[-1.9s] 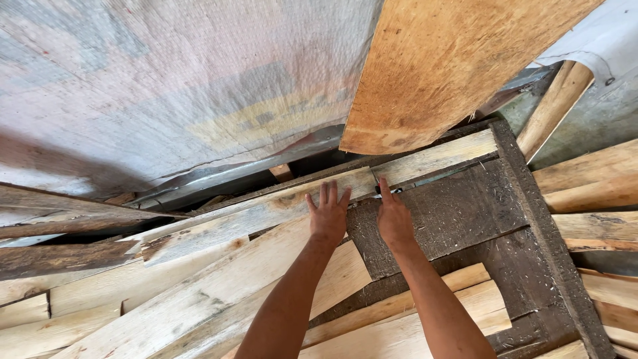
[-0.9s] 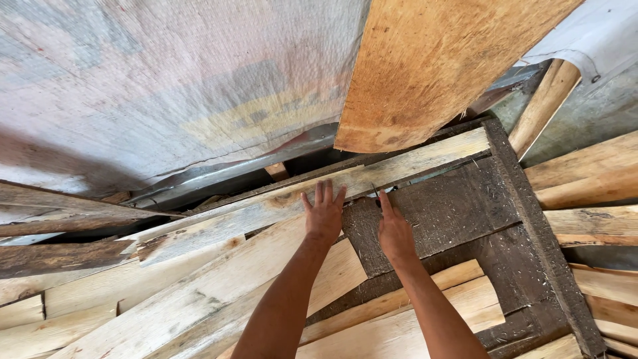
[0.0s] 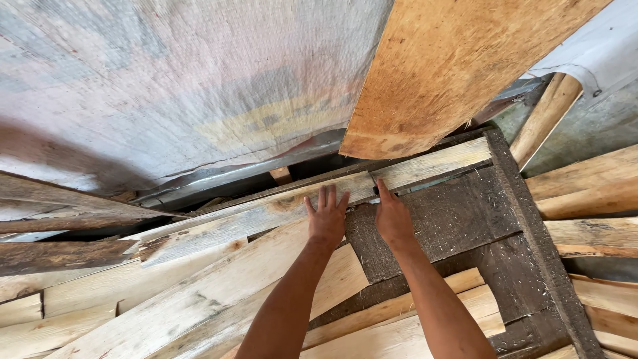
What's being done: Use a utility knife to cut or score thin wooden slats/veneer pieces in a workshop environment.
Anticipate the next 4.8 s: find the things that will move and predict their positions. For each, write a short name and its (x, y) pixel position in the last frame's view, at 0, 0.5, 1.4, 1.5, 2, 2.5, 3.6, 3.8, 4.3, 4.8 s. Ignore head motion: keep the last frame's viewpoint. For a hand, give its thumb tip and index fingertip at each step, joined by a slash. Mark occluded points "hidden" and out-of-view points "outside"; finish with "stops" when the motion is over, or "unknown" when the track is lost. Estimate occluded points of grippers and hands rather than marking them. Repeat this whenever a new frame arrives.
red utility knife: (379, 193) (380, 194) (386, 209) (392, 218) (399, 251) (369, 290) (384, 260) stops
long gray-stained veneer strip: (293, 206) (293, 207) (292, 208) (290, 209) (289, 219) (247, 314) (290, 260) stops
left hand: (341, 216)/(346, 190) (340, 217)/(347, 190) (342, 217)/(347, 191) (343, 217)/(346, 191) (334, 215)/(340, 192) (295, 311)/(302, 284) (353, 276)/(360, 246) (360, 275)/(360, 247) (360, 279)/(361, 247) (366, 277)/(360, 246)
right hand: (379, 205)/(381, 177) (380, 206)/(382, 178) (388, 223)/(387, 193) (394, 230)/(394, 202) (401, 264)/(405, 235) (370, 302)/(372, 270) (385, 274)/(389, 245) (382, 272)/(384, 243) (381, 273)/(386, 243) (387, 273)/(383, 241)

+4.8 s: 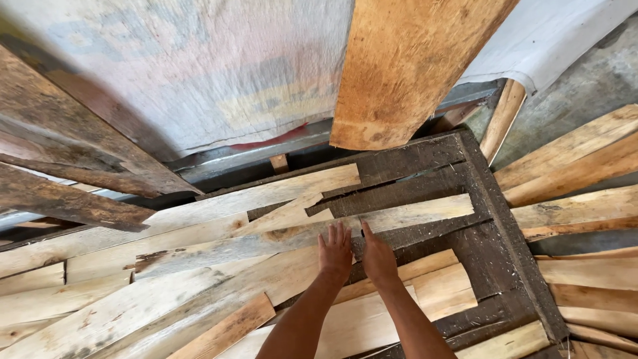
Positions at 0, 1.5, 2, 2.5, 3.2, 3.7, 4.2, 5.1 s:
red utility knife: (364, 234) (363, 232) (360, 231) (364, 246) (364, 233) (362, 233) (361, 231) (364, 252)
long gray-stained veneer strip: (286, 238) (288, 240) (288, 238) (287, 239) (286, 238) (287, 239) (287, 239) (251, 245)
right hand: (370, 247)/(366, 220) (369, 248)/(368, 221) (370, 245)/(366, 217) (370, 259)/(368, 233) (370, 247)/(369, 222) (368, 246)/(369, 220) (370, 242)/(366, 218) (373, 271)/(370, 246)

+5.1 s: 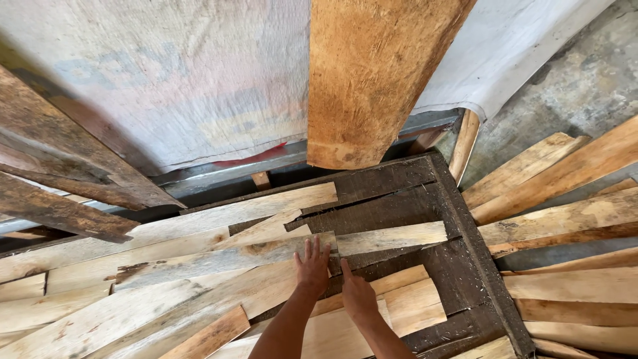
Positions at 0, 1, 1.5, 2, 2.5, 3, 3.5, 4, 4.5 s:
red utility knife: (343, 266) (348, 277) (359, 291) stops
short pale gray veneer piece: (391, 238) (391, 238) (398, 237) (395, 230) (386, 181) (385, 178) (384, 174) stops
left hand: (322, 270)/(327, 242) (331, 250)/(326, 242) (341, 252)/(332, 229) (346, 239)/(337, 225) (341, 216)/(328, 199) (346, 217)/(326, 198) (346, 218)/(329, 197) stops
right hand: (347, 284)/(345, 259) (351, 290)/(352, 266) (364, 255)/(363, 228) (362, 243)/(359, 219) (360, 197)/(351, 179) (364, 193)/(344, 179) stops

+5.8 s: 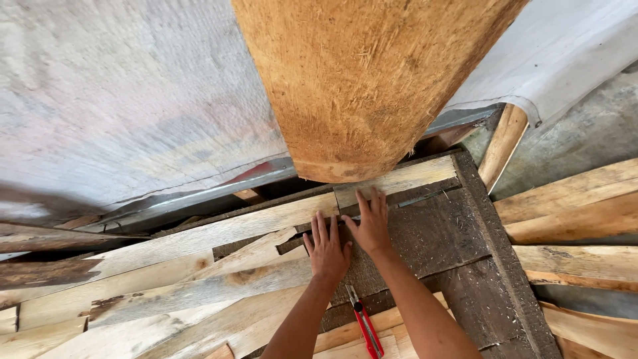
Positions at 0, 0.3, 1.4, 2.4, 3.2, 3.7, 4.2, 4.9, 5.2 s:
red utility knife: (364, 323) (364, 323) (364, 323) (364, 323) (369, 322) (371, 320) (370, 311) (373, 324) outside
long gray-stained veneer strip: (219, 286) (219, 286) (219, 286) (219, 286) (221, 287) (228, 288) (231, 301) (250, 325) (270, 353)
left hand: (349, 243)/(331, 214) (349, 242)/(330, 216) (339, 243)/(328, 218) (330, 246)/(316, 217) (285, 297)/(268, 272) (276, 297)/(264, 268) (274, 307)/(261, 277) (286, 306)/(285, 300) (288, 323)/(294, 308)
right hand: (342, 217)/(358, 188) (341, 218)/(357, 192) (342, 221)/(350, 198) (339, 227)/(341, 207) (355, 310)/(367, 286) (362, 325)/(375, 298) (358, 313)/(369, 297) (358, 320)/(368, 314) outside/(344, 354)

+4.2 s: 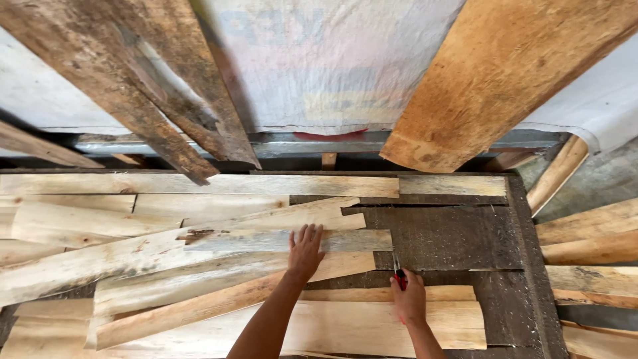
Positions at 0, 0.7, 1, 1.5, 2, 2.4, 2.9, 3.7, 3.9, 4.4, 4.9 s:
red utility knife: (401, 280) (403, 289) (377, 312) (349, 329) (324, 330) (305, 311) (311, 317) (303, 324) stops
long gray-stained veneer strip: (287, 240) (298, 263) (306, 292) (308, 280) stops
narrow orange-brown veneer strip: (194, 307) (194, 307) (194, 307) (194, 307) (194, 307) (186, 309) (181, 337) (309, 323) (333, 310) (460, 283) (513, 300)
left hand: (324, 253)/(321, 225) (339, 251)/(338, 247) (335, 266)/(342, 257) (315, 344)/(310, 338) (265, 322)/(260, 318) (247, 309)/(240, 281) (250, 301)/(252, 283) (315, 258)/(325, 265) (335, 245)/(342, 247) (438, 307)/(439, 288) (481, 303)/(481, 287)
right hand: (392, 277)/(403, 268) (393, 281)/(401, 279) (368, 312)/(376, 304) (344, 345)/(351, 313) (318, 336)/(322, 318) (294, 322)/(307, 297) (296, 315)/(311, 296) (299, 328)/(323, 289) (319, 323)/(343, 287) (451, 308)/(464, 287) (497, 298)/(509, 280)

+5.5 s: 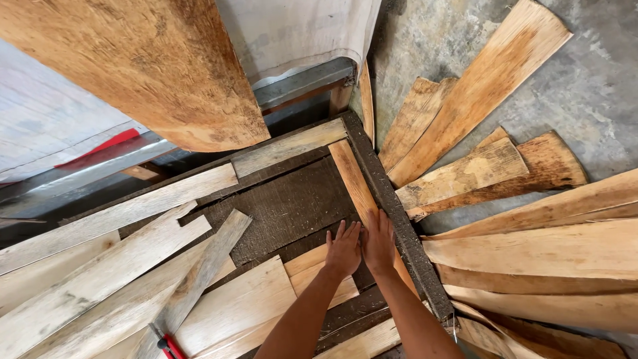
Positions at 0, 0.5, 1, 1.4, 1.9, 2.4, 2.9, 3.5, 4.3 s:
red utility knife: (167, 347) (167, 347) (167, 347) (167, 347) (167, 347) (167, 347) (167, 347) (179, 336) (218, 312)
long gray-stained veneer strip: (194, 285) (194, 285) (194, 285) (194, 285) (194, 285) (194, 285) (189, 295) (203, 289) (225, 292)
left hand: (357, 243)/(358, 222) (361, 242)/(366, 219) (359, 243)/(366, 218) (362, 242)/(366, 217) (343, 250)/(337, 229) (251, 290)/(251, 279) (126, 346)/(120, 341) (138, 341)/(137, 334) (164, 333)/(163, 328)
right hand: (363, 227)/(370, 209) (364, 228)/(372, 213) (360, 239)/(372, 216) (363, 238)/(373, 216) (362, 240)/(368, 218) (275, 280)/(271, 266) outside/(163, 334) (167, 348)/(173, 342) (198, 325)/(209, 319)

